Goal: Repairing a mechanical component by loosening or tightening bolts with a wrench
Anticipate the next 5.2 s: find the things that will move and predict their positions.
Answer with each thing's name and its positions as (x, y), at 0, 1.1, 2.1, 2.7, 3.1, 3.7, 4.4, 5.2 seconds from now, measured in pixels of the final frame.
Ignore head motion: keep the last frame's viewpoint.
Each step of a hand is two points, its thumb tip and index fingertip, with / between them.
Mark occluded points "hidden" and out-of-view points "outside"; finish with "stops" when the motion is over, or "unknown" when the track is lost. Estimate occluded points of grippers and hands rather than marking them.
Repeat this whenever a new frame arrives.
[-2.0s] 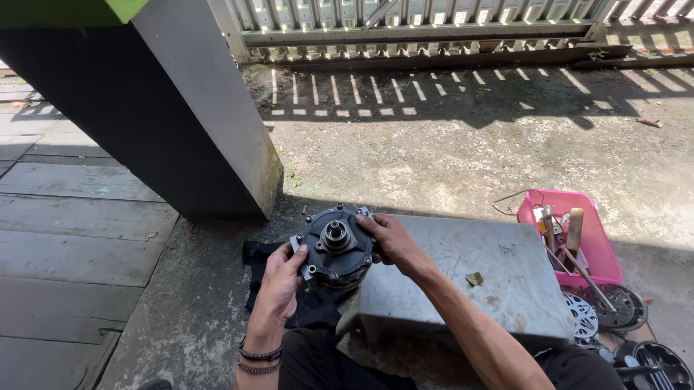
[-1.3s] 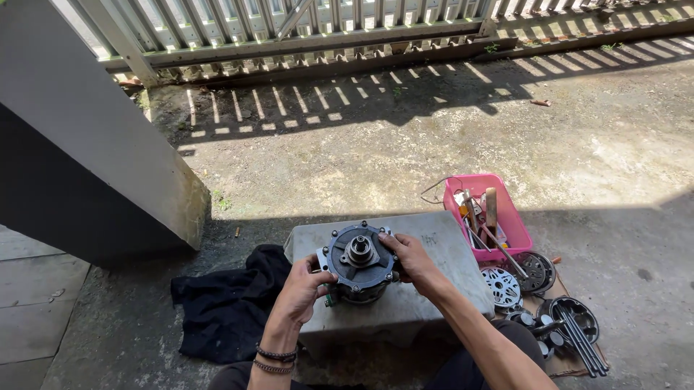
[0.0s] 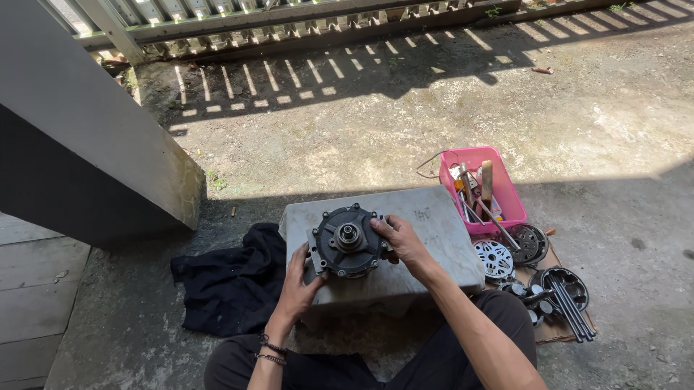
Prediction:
left hand: (330, 272)/(311, 241) (328, 269)/(314, 234) (338, 279)/(313, 236) (294, 265)/(289, 247) (302, 256)/(293, 247) (303, 260)/(297, 253) (292, 256)/(297, 251) (303, 257)/(304, 249)
right hand: (372, 218)/(376, 230) (372, 216)/(376, 230) (372, 216)/(376, 230) (372, 216)/(375, 231) (371, 215)/(375, 231) (377, 217)/(376, 233) (379, 220)/(374, 234) (407, 241)/(402, 243)

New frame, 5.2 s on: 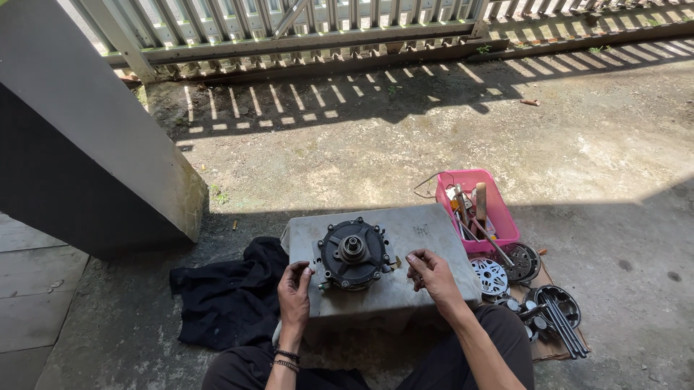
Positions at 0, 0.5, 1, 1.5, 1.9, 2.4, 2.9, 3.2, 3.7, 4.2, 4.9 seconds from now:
steel open-ended wrench: hidden hidden hidden hidden hidden hidden hidden hidden hidden (488, 200) (489, 230)
wooden-handled hammer: (481, 206) (481, 206) (481, 206) (481, 206) (481, 206) (481, 206) (484, 202) (485, 203) (494, 200) (503, 196) (504, 207)
left hand: (309, 271)/(310, 263) (310, 274)/(308, 263) (355, 330)/(335, 318) (454, 308)/(460, 296) (474, 272)/(472, 253) (466, 262)/(467, 252) (464, 260)/(465, 251) (463, 261)/(464, 252) (461, 260)/(462, 252) (460, 258)/(461, 252) (461, 285)/(467, 273)
right hand: (411, 258)/(406, 260) (502, 254)/(496, 256) (517, 255)/(517, 253) (512, 250)/(519, 244) (491, 216)/(491, 215) (475, 211)/(472, 207) (469, 215)/(472, 219) (471, 219)/(473, 224) (477, 215)/(480, 210) (492, 198)/(495, 204) (511, 239)/(505, 246)

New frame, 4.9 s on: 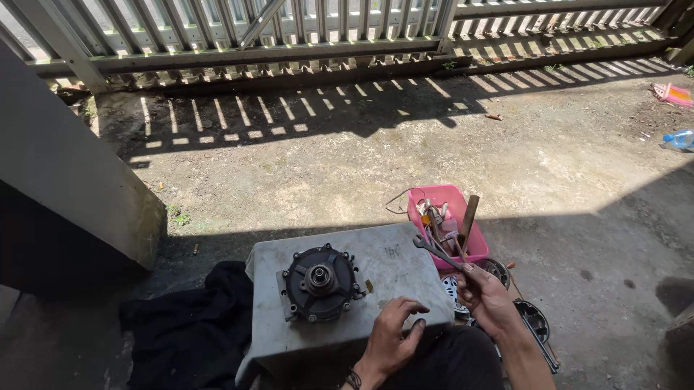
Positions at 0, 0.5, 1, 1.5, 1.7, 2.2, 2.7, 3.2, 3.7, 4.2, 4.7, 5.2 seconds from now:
round black metal gear housing with shaft: (320, 284) (320, 284) (320, 284) (320, 284) (320, 284) (314, 301) stops
steel open-ended wrench: (447, 259) (401, 309) (381, 332) (367, 342) (372, 342) (361, 346) (348, 368) (346, 363) (344, 361) (358, 360) (377, 330) (387, 345)
left hand: (421, 325)/(425, 312) (303, 340)/(292, 321) (360, 352)/(337, 314) (335, 347)/(348, 336) (351, 362)/(359, 352) (297, 308)/(293, 267) (332, 300)/(314, 269) (339, 297)/(308, 266) (334, 297)/(316, 264) (334, 297)/(316, 269) (330, 298)/(319, 265) (332, 300)/(316, 262)
right hand: (469, 267)/(463, 274) (422, 314)/(416, 318) (410, 326)/(402, 330) (391, 350)/(383, 329) (390, 332)/(374, 326) (360, 343)/(348, 347) (344, 347)/(337, 346) (338, 340)/(328, 345) (334, 336)/(334, 352) (334, 343)/(338, 359) (353, 343)/(366, 351) (379, 338)/(373, 343)

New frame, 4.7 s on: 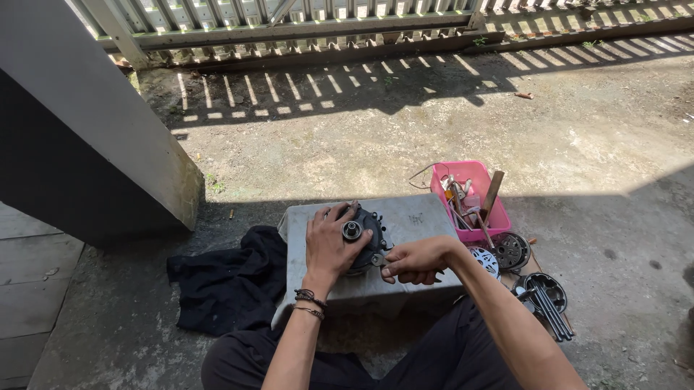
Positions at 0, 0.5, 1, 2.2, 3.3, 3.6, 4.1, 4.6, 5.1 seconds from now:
steel open-ended wrench: (409, 264) (417, 279) (379, 299) (358, 287) (412, 269) (384, 293) (363, 293) (399, 284) (407, 246)
right hand: (387, 274)/(398, 282) (410, 272)/(404, 277) (379, 291)/(372, 284) (357, 272)/(348, 280) (413, 270)/(408, 273) (385, 296)/(377, 289) (362, 289)/(356, 284) (388, 286)/(393, 299) (402, 258)/(404, 249)

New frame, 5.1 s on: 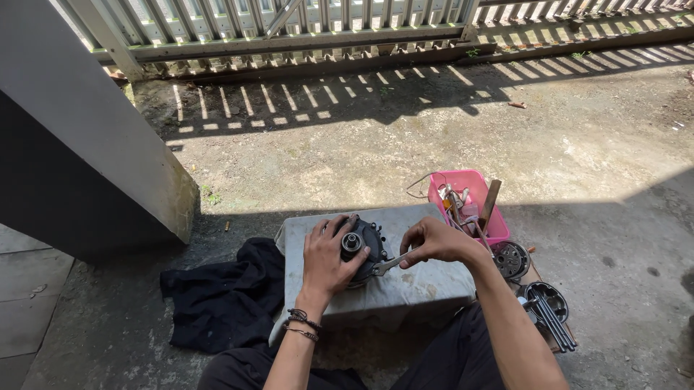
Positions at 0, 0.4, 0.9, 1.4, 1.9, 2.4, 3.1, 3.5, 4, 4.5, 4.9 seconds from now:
steel open-ended wrench: (408, 257) (415, 264) (388, 309) (363, 305) (406, 293) (396, 249) (396, 314) (376, 311) (387, 307) (407, 262) (388, 236)
right hand: (403, 269)/(405, 259) (411, 267)/(410, 270) (390, 311)/(381, 306) (360, 303)/(352, 296) (405, 293)/(406, 303) (393, 253)/(403, 249) (398, 319)/(384, 315) (375, 315)/(367, 313) (384, 309)/(373, 308) (407, 264)/(420, 266) (381, 224)/(390, 226)

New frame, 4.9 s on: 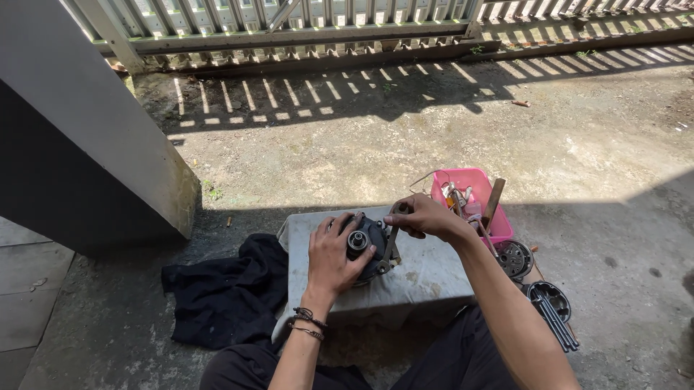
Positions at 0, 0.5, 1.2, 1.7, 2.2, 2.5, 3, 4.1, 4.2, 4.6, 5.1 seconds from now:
steel open-ended wrench: (394, 235) (420, 281) (392, 310) (395, 306) (415, 272) (396, 239) (398, 225) (382, 308) (380, 307) (373, 306) (414, 262)
right hand: (386, 223)/(395, 226) (437, 288)/(421, 276) (392, 324)/(384, 319) (395, 316)/(384, 314) (417, 272)/(422, 276) (391, 230)/(398, 222) (394, 206)/(400, 208) (378, 323)/(372, 312) (375, 321)/(369, 314) (367, 316)/(363, 313) (422, 252)/(425, 258)

